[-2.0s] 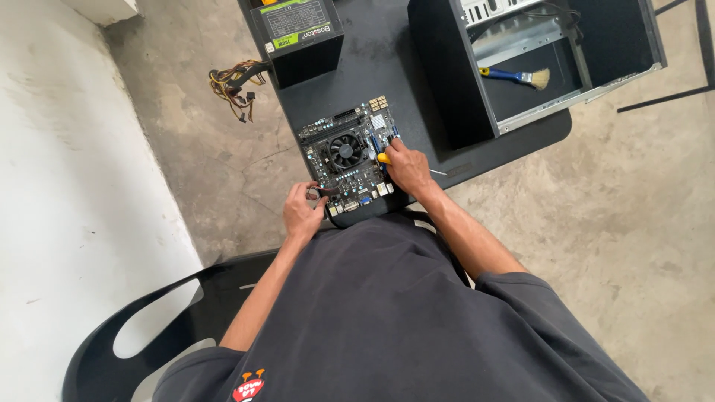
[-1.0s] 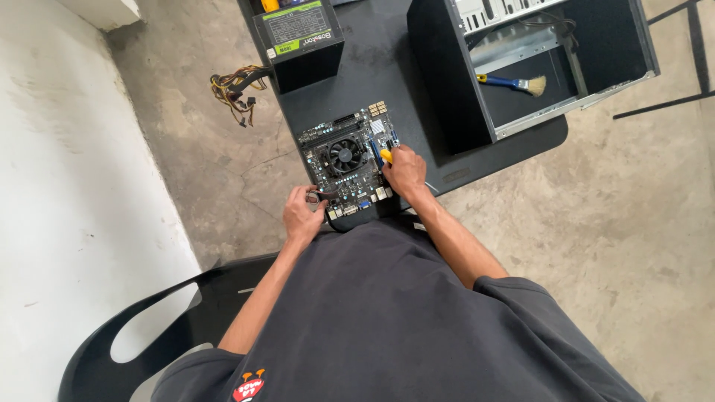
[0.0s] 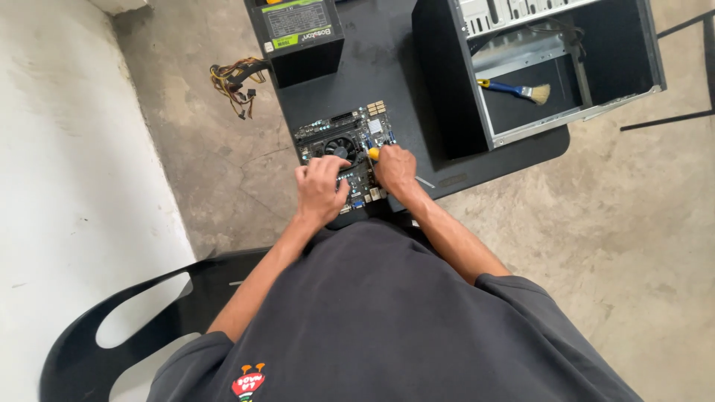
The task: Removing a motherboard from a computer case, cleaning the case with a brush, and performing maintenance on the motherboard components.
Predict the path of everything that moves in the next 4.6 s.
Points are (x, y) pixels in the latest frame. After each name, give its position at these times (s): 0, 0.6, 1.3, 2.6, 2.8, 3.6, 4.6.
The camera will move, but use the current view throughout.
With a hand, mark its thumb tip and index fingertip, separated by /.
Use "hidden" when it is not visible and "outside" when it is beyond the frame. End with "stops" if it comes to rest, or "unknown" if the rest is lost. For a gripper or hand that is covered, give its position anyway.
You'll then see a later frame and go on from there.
yellow-handled screwdriver: (380, 156) (395, 154) (390, 152) (389, 158) (392, 159) (398, 160) (385, 163)
left hand: (344, 182)/(347, 166) (380, 169)/(373, 164) (370, 158)/(377, 153) (378, 160)/(379, 153) (378, 160)/(381, 152) (375, 156)/(381, 151) (374, 164)/(372, 162)

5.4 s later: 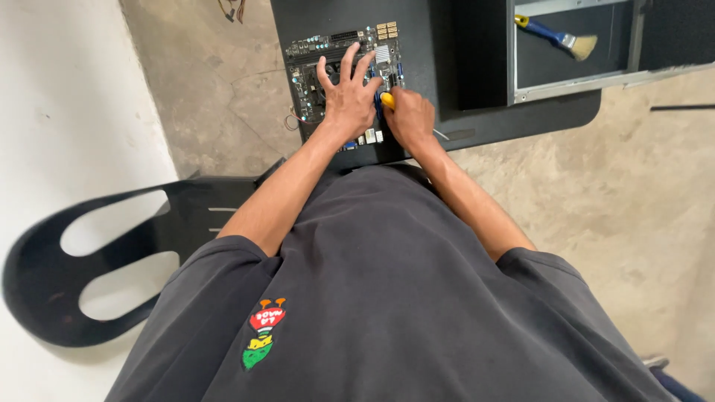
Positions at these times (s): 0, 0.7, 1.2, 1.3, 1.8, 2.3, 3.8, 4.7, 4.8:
yellow-handled screwdriver: (390, 102) (401, 103) (406, 111) (407, 111) (416, 90) (339, 53) (286, 90) outside outside
silver coin cell battery: hidden (371, 74) (371, 74) (371, 74) (371, 74) (371, 74) (368, 58) (410, 11) (411, 14)
left hand: (367, 102)/(376, 86) (368, 96)/(377, 91) (374, 98)/(380, 88) (373, 100)/(379, 92) (371, 55)/(383, 47) (333, 61)/(351, 65) (302, 97)/(299, 103) outside outside
right hand: (388, 105)/(397, 104) (394, 107)/(398, 106) (389, 101)/(394, 101) (387, 100)/(391, 100) (399, 81)/(397, 79) (387, 50)/(373, 49) (370, 67)/(380, 65) (406, 12)/outside (406, 15)/outside

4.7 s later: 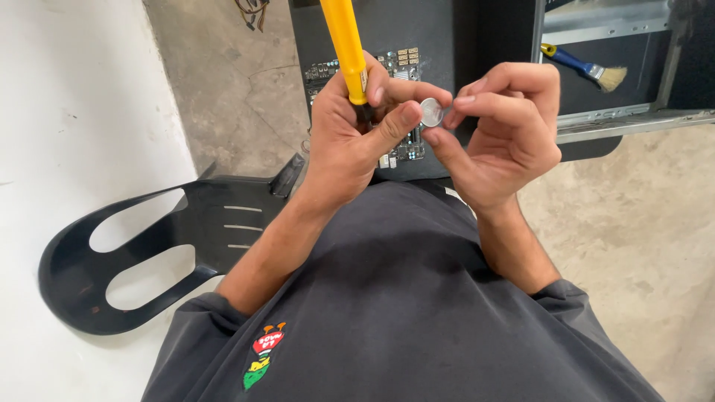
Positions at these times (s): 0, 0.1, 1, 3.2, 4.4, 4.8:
yellow-handled screwdriver: (351, 65) (352, 64) (333, 15) (308, 264) (346, 195) (382, 225)
silver coin cell battery: (430, 113) (430, 115) (425, 90) outside hidden hidden
left hand: (418, 105)/(374, 108) (416, 103)/(374, 110) (410, 66)/(363, 70) (323, 253)/(313, 263) (358, 203)/(348, 205) (391, 231)/(377, 235)
right hand: (426, 122)/(462, 105) (425, 127)/(457, 100) (419, 92)/(455, 58) outside (343, 190)/(359, 192) (381, 220)/(391, 224)

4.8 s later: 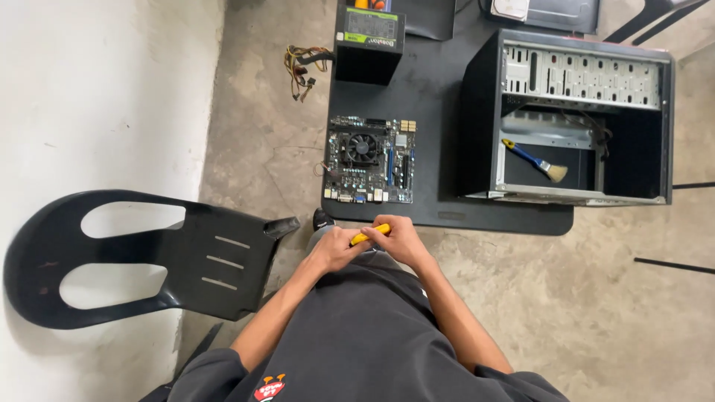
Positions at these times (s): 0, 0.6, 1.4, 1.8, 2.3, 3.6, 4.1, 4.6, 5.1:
yellow-handled screwdriver: (364, 236) (370, 225) (341, 228) (380, 243) (400, 249) (358, 131) (357, 121) (355, 125) hidden
left hand: (371, 242)/(357, 248) (361, 231)/(344, 241) (319, 225)/(315, 231) (303, 195)/(304, 199) (328, 171)/(329, 163) (312, 173)/(315, 168) (352, 165)/(346, 115) (350, 162)/(350, 125) (349, 162)/(349, 134)
right hand: (364, 229)/(372, 236) (375, 221)/(379, 216) (350, 232)/(351, 234) (382, 243)/(387, 244) (404, 256)/(404, 257) (353, 128)/(367, 127) (358, 114)/(368, 112) (355, 113)/(371, 115) (345, 121)/(349, 122)

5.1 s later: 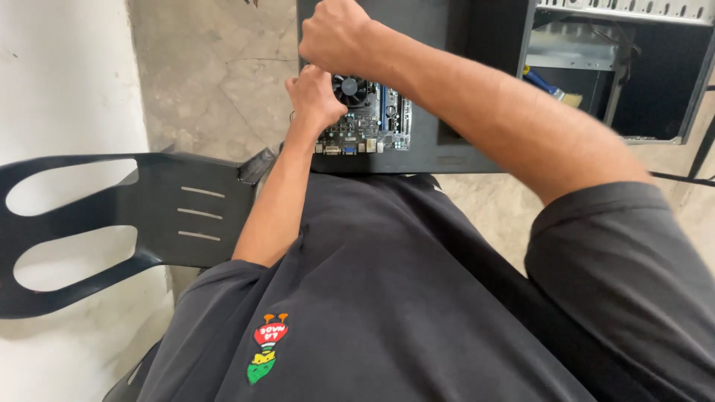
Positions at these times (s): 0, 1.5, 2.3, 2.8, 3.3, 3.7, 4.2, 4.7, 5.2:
left hand: (337, 105)/(334, 66) (346, 111)/(332, 67) (345, 111)/(335, 58) (342, 111)/(333, 60) (344, 113)/(333, 58) (342, 113)/(334, 61) (345, 112)/(331, 53) (346, 112)/(330, 46) (343, 111)/(332, 55)
right hand: (330, 55)/(335, 55) (318, 61)/(321, 69) (326, 44)/(326, 44) (328, 57)/(332, 60) (333, 58)/(331, 55) (321, 64)/(323, 48) (346, 53)/(328, 45) (349, 52)/(345, 52) (368, 46)/(394, 36)

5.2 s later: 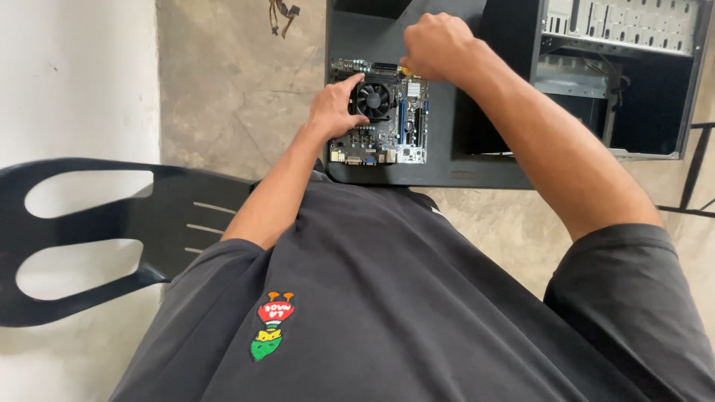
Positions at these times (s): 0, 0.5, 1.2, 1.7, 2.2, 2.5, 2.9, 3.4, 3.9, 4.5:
yellow-handled screwdriver: (406, 71) (404, 72) hidden hidden hidden hidden hidden hidden hidden (374, 97)
right hand: (398, 63)/(421, 56) (401, 63)/(420, 57) (399, 76)/(409, 73) (409, 67)/(407, 67) (405, 80)/(392, 56) (409, 66)/(400, 62) (389, 75)/(405, 66) (406, 65)/(388, 59) (400, 63)/(397, 58) (373, 94)/(385, 87)

